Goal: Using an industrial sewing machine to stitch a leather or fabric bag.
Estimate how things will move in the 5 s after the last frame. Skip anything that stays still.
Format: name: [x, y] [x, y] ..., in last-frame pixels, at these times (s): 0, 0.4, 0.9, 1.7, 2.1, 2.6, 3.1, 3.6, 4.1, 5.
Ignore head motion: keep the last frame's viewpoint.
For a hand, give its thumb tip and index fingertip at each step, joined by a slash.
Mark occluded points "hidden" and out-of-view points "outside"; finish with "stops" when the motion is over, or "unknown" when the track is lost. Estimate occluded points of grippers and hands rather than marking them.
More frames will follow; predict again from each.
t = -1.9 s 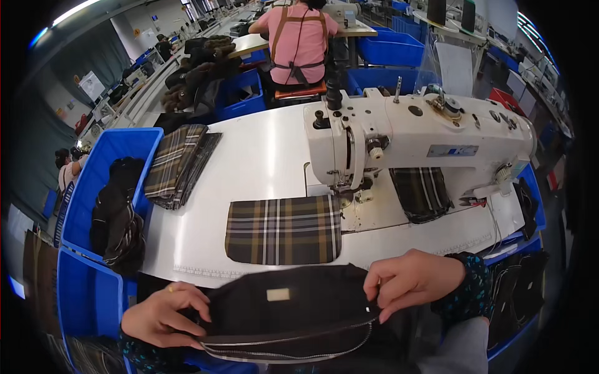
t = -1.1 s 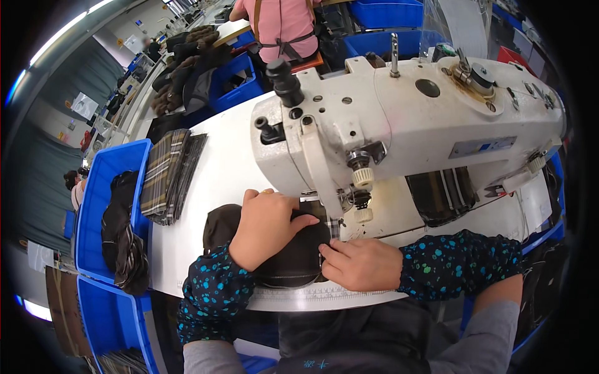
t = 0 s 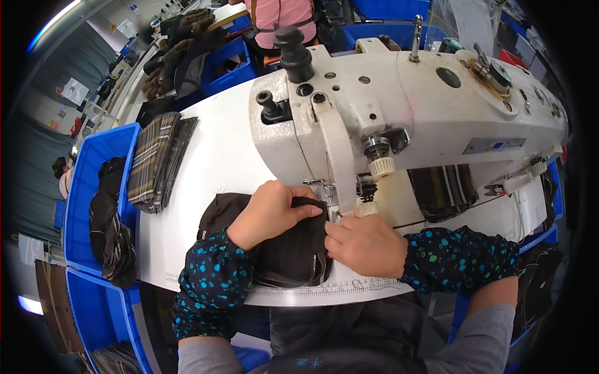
dark zippered pouch piece with a pale label: [269, 247] [267, 249] [267, 250] [268, 247] [272, 232] [258, 208] [266, 211] [266, 213] [267, 213] [250, 197]
left hand: [316, 212]/[312, 200] [318, 212]/[312, 202] [315, 206]/[310, 200] [314, 201]/[307, 191] [322, 186]/[323, 170] [327, 236]/[315, 203] [315, 251]/[328, 225] [318, 256]/[333, 235] [314, 248]/[332, 229] [308, 228]/[319, 211]
right hand: [337, 254]/[335, 241] [339, 247]/[335, 239] [338, 254]/[332, 240] [338, 252]/[330, 234] [347, 234]/[337, 219] [345, 231]/[340, 220] [344, 259]/[340, 247] [344, 270]/[341, 255] [344, 265]/[343, 251] [341, 238]/[343, 232]

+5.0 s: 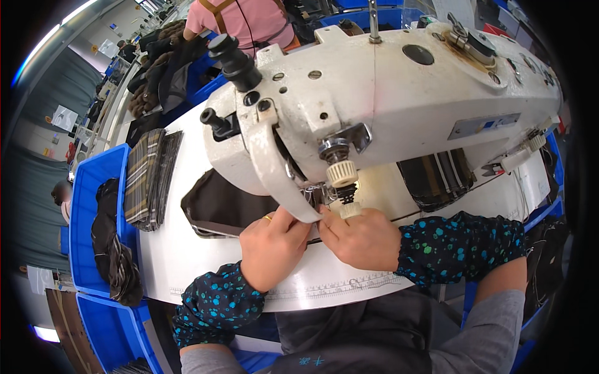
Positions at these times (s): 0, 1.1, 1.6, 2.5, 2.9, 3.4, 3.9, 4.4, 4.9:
dark zippered pouch piece with a pale label: [239, 206] [232, 215] [234, 220] [277, 272] [272, 265] [284, 275] [285, 276] [286, 270] [287, 264]
olive plaid fabric panel: hidden hidden hidden [311, 269] [309, 272] [320, 282] [318, 296] [318, 306] [323, 285]
left hand: [301, 230]/[309, 212] [306, 220]/[316, 199] [307, 226]/[313, 199] [312, 207]/[304, 200] [296, 214]/[286, 217] [300, 229]/[297, 212] [303, 233]/[311, 211] [312, 246]/[322, 223] [307, 218]/[315, 199]
right hand: [336, 237]/[337, 230] [333, 235]/[331, 228] [335, 230]/[337, 227] [344, 222]/[333, 214] [338, 221]/[341, 219] [337, 242]/[331, 237] [340, 270]/[342, 258] [337, 272]/[335, 255] [338, 246]/[340, 235]

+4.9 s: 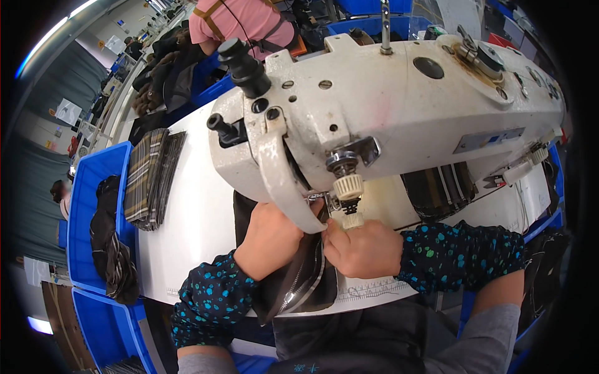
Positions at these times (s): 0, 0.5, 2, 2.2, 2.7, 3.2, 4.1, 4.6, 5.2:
dark zippered pouch piece with a pale label: [285, 269] [271, 237] [269, 218] [261, 219] [264, 212] [269, 221] [259, 203] [255, 193] [254, 198]
olive plaid fabric panel: [321, 292] [305, 299] [316, 268] [316, 268] [315, 266] hidden hidden hidden hidden
left hand: [307, 224]/[316, 205] [310, 256]/[319, 241] [291, 246]/[290, 244] [324, 275]/[337, 243] [289, 256]/[304, 239] [311, 271]/[316, 261] [313, 240]/[322, 231] [300, 230]/[310, 212] [309, 235]/[322, 215]
right hand: [337, 253]/[339, 242] [338, 286]/[338, 270] [337, 266]/[337, 259] [337, 263]/[339, 257] [349, 258]/[344, 247] [342, 291]/[333, 268] [341, 265]/[336, 249] [338, 247]/[330, 232] [336, 255]/[320, 242]

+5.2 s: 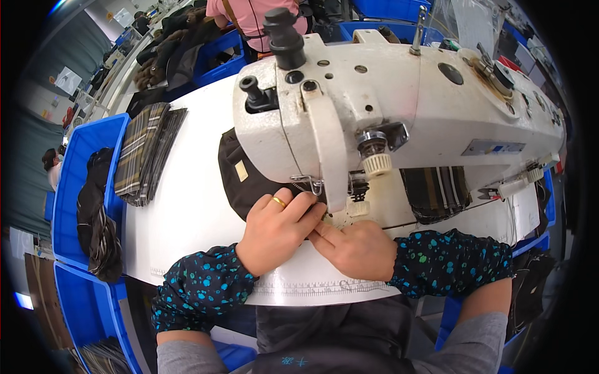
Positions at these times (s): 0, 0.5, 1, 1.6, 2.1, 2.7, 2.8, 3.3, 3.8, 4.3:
dark zippered pouch piece with a pale label: [253, 182] [255, 180] [255, 180] [238, 189] [237, 200] [240, 199] [239, 201] [238, 214] [234, 211] [241, 207]
left hand: [305, 225]/[320, 206] [301, 227]/[319, 208] [304, 225]/[316, 207] [303, 220]/[316, 199] [303, 224]/[315, 205] [293, 230]/[307, 208] [298, 227]/[313, 209] [305, 232]/[317, 217] [302, 221]/[315, 198] [303, 228]/[319, 209]
right hand: [329, 248]/[315, 233] [329, 246]/[313, 231] [329, 241]/[312, 228] [332, 230]/[332, 226] [327, 247]/[311, 235] [325, 250]/[311, 231] [322, 251]/[310, 234] [324, 255]/[325, 244] [328, 249]/[325, 235] [324, 253]/[327, 239]

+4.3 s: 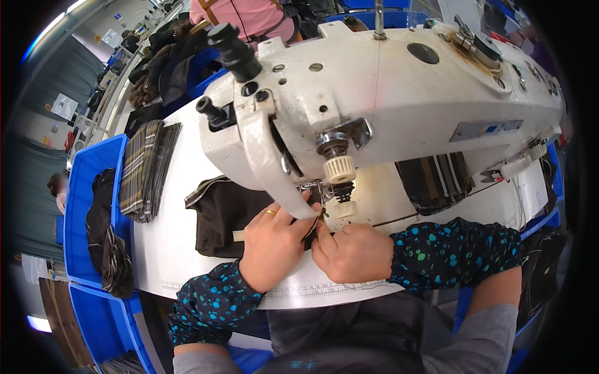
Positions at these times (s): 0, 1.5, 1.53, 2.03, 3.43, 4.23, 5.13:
dark zippered pouch piece with a pale label: [239, 215] [231, 192] [231, 192] [231, 199] [226, 199] [275, 255] [279, 232]
left hand: [302, 230]/[316, 210] [304, 214]/[309, 193] [303, 216]/[309, 194] [303, 221]/[312, 202] [283, 216]/[295, 198] [307, 235]/[312, 217] [304, 278]/[308, 249]
right hand: [326, 253]/[327, 239] [337, 225]/[327, 207] [337, 226]/[326, 208] [333, 236]/[321, 219] [326, 244]/[318, 227] [329, 267]/[325, 251] [336, 314]/[333, 302]

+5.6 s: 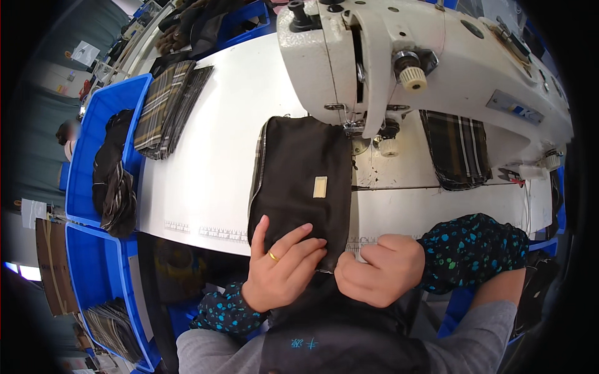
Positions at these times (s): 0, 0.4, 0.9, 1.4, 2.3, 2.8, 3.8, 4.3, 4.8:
dark zippered pouch piece with a pale label: [302, 190] [301, 190] [299, 184] [298, 159] [271, 124] [285, 161] hidden hidden hidden
left hand: [306, 263]/[317, 250] [316, 264]/[320, 255] [336, 232]/[345, 202] [326, 222]/[340, 193] [318, 153]/[322, 148] [316, 212]/[331, 190] [270, 223]/[270, 207] [164, 136]/[160, 131] [160, 130]/[163, 137]
right hand: [349, 269]/[351, 264] [346, 275]/[351, 263] [349, 269]/[352, 255] [351, 222]/[354, 212] [357, 199]/[364, 197] [345, 192]/[352, 183] [516, 257]/[518, 253] [380, 224]/[387, 225] [365, 241]/[373, 215]

